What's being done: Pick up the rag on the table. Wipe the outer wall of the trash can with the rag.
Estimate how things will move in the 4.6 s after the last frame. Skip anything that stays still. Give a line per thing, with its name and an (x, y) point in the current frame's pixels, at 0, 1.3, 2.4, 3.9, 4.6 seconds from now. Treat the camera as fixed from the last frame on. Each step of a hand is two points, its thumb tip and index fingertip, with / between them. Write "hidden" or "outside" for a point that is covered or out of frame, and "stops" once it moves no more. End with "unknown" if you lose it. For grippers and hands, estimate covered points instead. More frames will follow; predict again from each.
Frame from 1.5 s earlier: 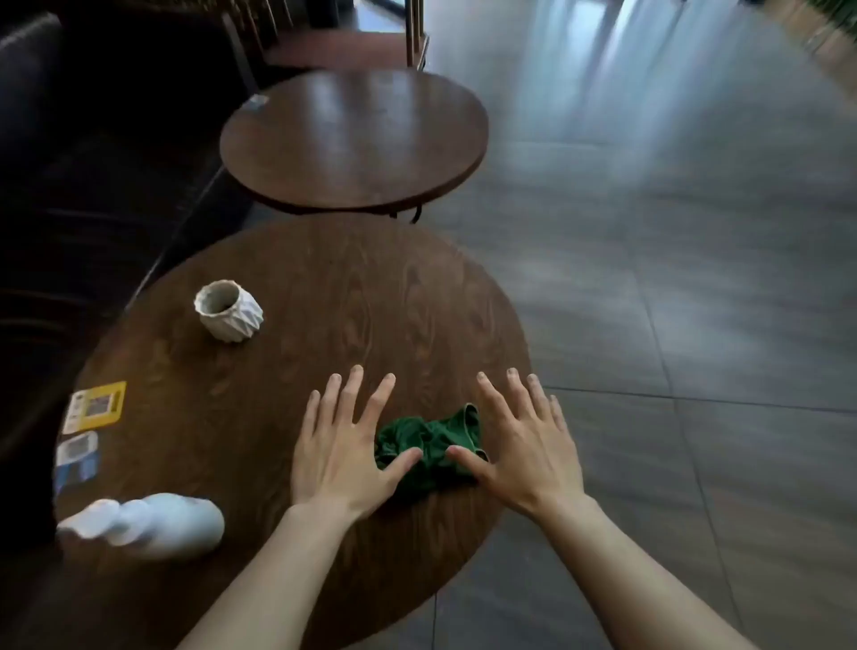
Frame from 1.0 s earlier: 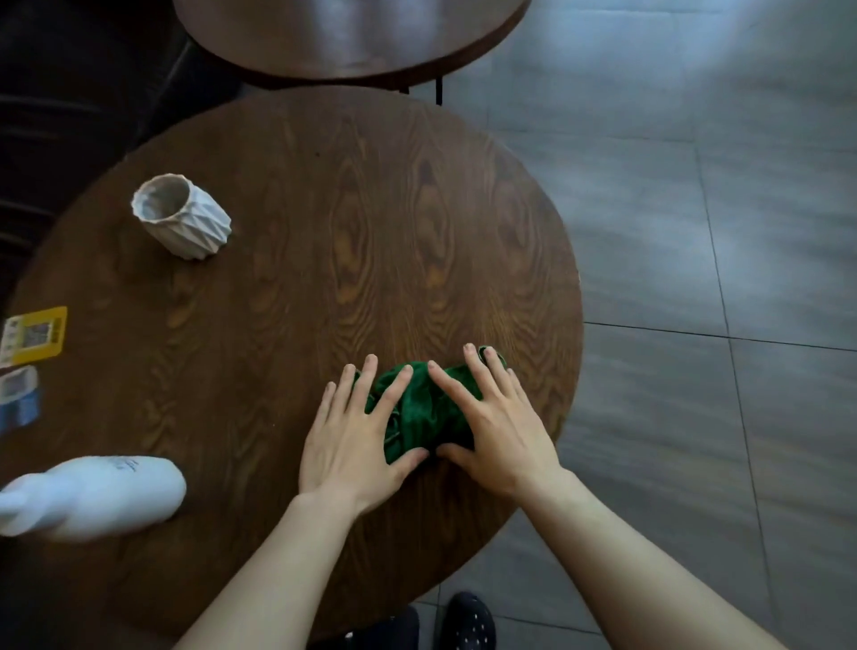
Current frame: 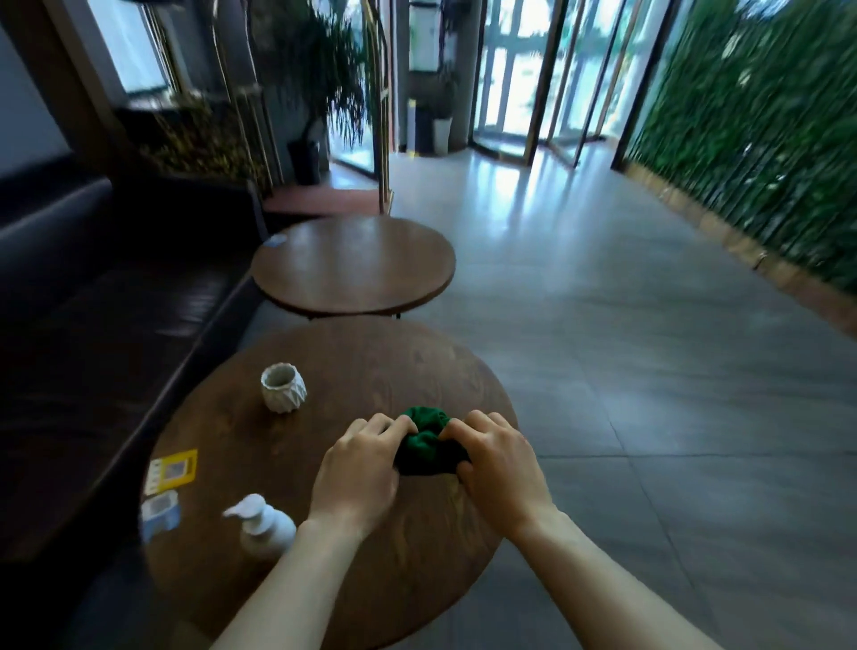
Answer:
green rag: (427, 442) hidden outside outside outside

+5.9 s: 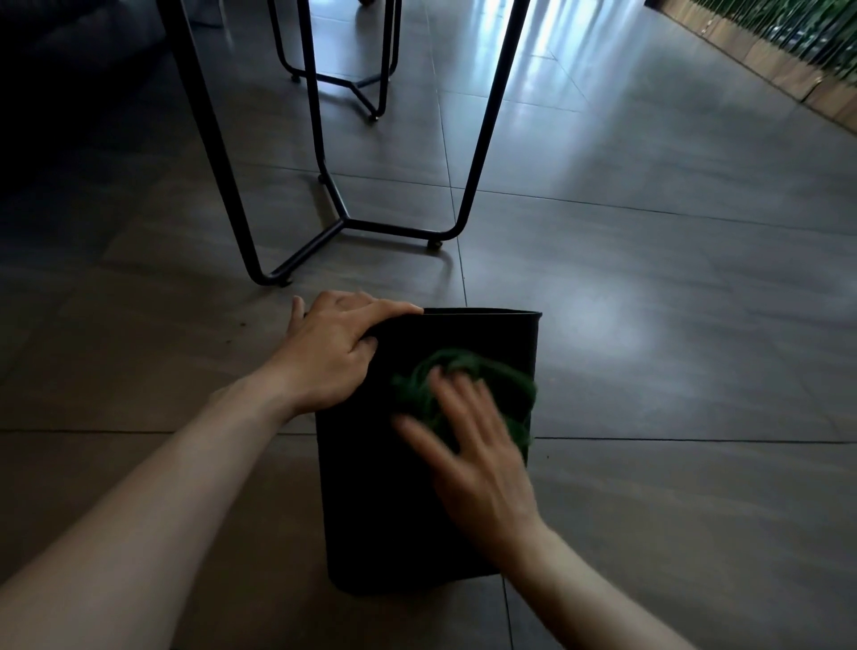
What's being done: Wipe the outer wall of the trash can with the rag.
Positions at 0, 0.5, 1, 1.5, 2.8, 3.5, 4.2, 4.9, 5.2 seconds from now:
green rag: (466, 395) (473, 395) (489, 356) (495, 388) (436, 487) (554, 452) (595, 388) (569, 395) (498, 329)
black trash can: (422, 449) (427, 451) (428, 454) (436, 447) (448, 437) (446, 435) (430, 461) (439, 453) (409, 444)
left hand: (368, 332)/(420, 302) (374, 334)/(422, 301) (376, 340)/(426, 306) (388, 340)/(441, 311) (389, 348)/(441, 312) (383, 347)/(434, 308) (324, 361)/(374, 355) (369, 323)/(432, 286) (385, 335)/(414, 281)
right hand: (420, 450)/(404, 412) (480, 430)/(465, 382) (431, 420)/(457, 362) (501, 430)/(480, 401) (438, 536)/(416, 537) (562, 466)/(548, 440) (592, 406)/(544, 343) (487, 349)/(479, 325) (465, 323)/(456, 257)

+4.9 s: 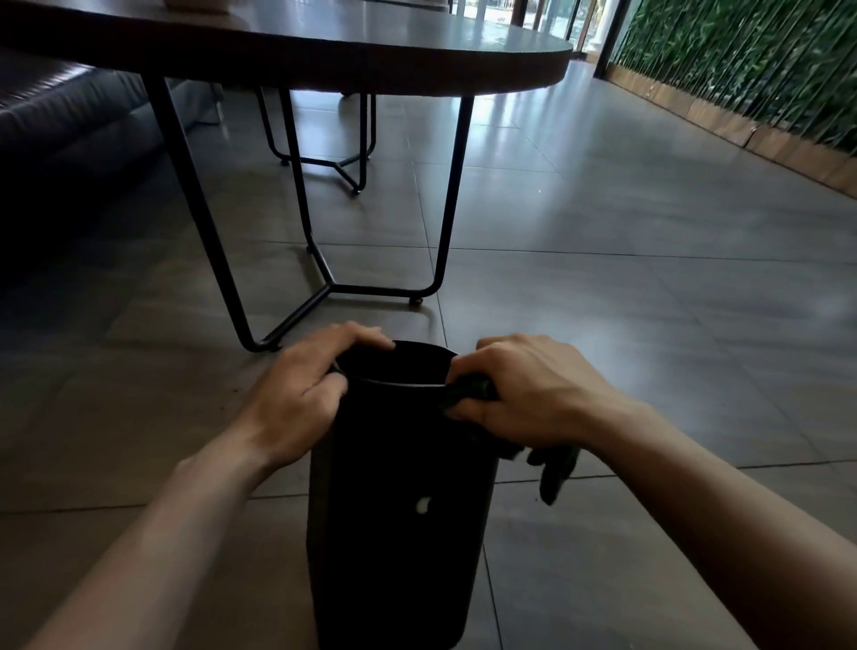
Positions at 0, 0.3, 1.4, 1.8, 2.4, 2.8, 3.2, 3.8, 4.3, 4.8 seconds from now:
green rag: (516, 436) (450, 382) (389, 518) (350, 408) (362, 506) (345, 392) (360, 362) (384, 503) (571, 398) (473, 419)
black trash can: (399, 496) (376, 490) (334, 477) (329, 486) (331, 482) (330, 482) (328, 487) (341, 482) (319, 493) (309, 492)
left hand: (338, 385)/(391, 349) (354, 394)/(377, 346) (301, 377)/(321, 335) (294, 378)/(320, 336) (300, 380)/(320, 341) (296, 380)/(317, 342) (298, 383)/(321, 344) (301, 383)/(323, 348) (271, 396)/(292, 371) (237, 394)/(258, 385)
right hand: (442, 399)/(435, 379) (422, 378)/(410, 323) (340, 585)/(309, 594) (327, 453)/(307, 427) (317, 539)/(308, 538) (332, 432)/(317, 407) (355, 395)/(343, 359) (346, 536)/(345, 539) (607, 320)/(541, 341) (433, 396)/(420, 381)

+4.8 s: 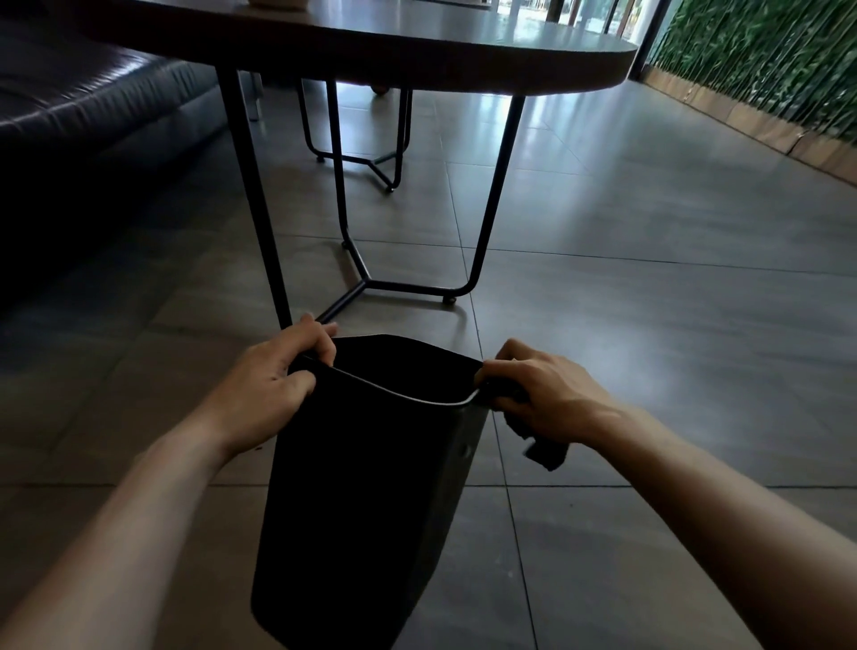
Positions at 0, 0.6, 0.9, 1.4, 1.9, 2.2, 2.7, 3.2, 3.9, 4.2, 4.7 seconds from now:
green rag: (526, 420) (565, 461) (517, 453) (465, 435) (483, 371) (451, 578) (474, 508) (457, 433) (444, 442) (452, 519) (475, 500)
black trash can: (368, 482) (444, 500) (435, 510) (428, 511) (431, 511) (440, 499) (454, 424) (458, 464) (450, 479) stops
left hand: (303, 382)/(326, 374) (335, 361)/(371, 345) (412, 442)/(450, 376) (391, 410)/(433, 366) (387, 411)/(431, 366) (395, 410)/(441, 370) (420, 390)/(457, 383) (428, 396)/(466, 389) (397, 441)/(452, 351) (393, 449)/(452, 355) (407, 438)/(450, 349)
right hand: (487, 395)/(472, 379) (461, 409)/(468, 397) (447, 397)/(442, 381) (414, 487)/(413, 448) (480, 407)/(471, 367) (445, 627)/(406, 573) (467, 508)/(440, 486) (469, 467)/(449, 450) (457, 476)/(436, 462) (441, 544)/(416, 539) (482, 524)/(468, 518)

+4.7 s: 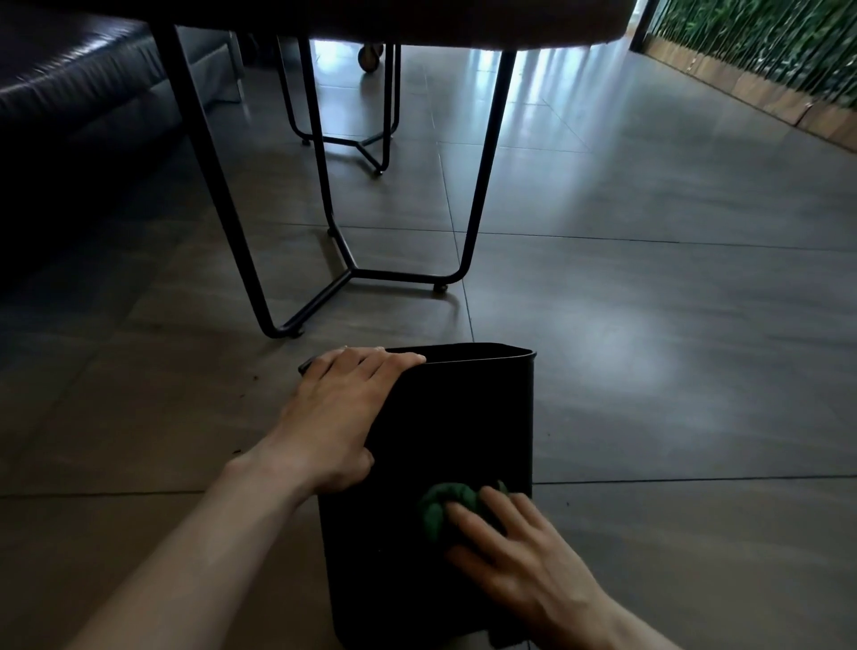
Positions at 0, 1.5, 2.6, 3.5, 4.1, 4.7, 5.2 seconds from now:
green rag: (458, 512) (630, 479) (405, 543) (427, 423) (420, 482) (415, 569) (425, 539)
black trash can: (426, 489) (456, 521) (414, 499) (403, 527) (406, 503) (415, 497) (414, 484)
left hand: (380, 447)/(425, 347) (407, 415)/(437, 327) (369, 408)/(413, 336) (360, 398)/(421, 355) (365, 422)/(417, 350) (367, 431)/(426, 359) (374, 424)/(438, 357)
right hand: (465, 539)/(449, 532) (486, 401)/(518, 405) (401, 600)/(349, 592) (408, 462)/(392, 430) (395, 554)/(359, 516) (412, 591)/(372, 568) (413, 564)/(383, 547)

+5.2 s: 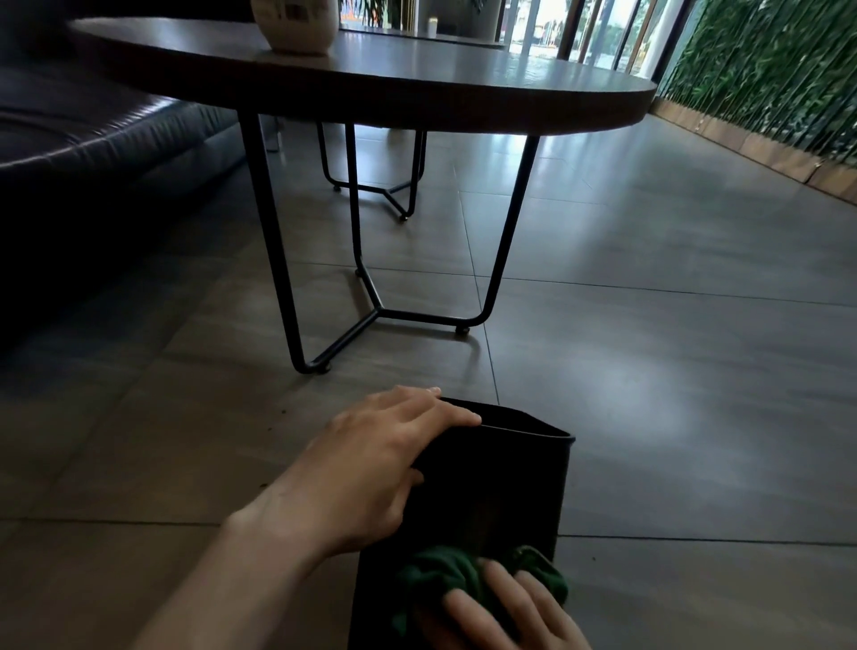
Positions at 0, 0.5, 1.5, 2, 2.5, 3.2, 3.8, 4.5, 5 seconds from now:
green rag: (469, 587) (459, 622) outside (479, 522) (468, 501) (706, 485) (585, 545) (606, 544) (633, 559)
black trash can: (462, 529) (460, 555) (462, 581) (459, 587) (446, 589) (449, 569) (409, 563) (447, 515) (490, 481)
left hand: (422, 468)/(485, 406) (421, 475)/(481, 408) (419, 477)/(478, 408) (420, 472)/(486, 419) (421, 472)/(484, 417) (393, 497)/(455, 435) (321, 483)/(367, 440) (356, 383)/(339, 369) (406, 392)/(393, 393)
right hand: (458, 612)/(427, 592) (459, 649)/(415, 630) outside (416, 565)/(427, 491) (488, 492)/(487, 475) (699, 439)/(698, 404) (569, 480)/(542, 463) (581, 449)/(571, 466) (606, 455)/(602, 459)

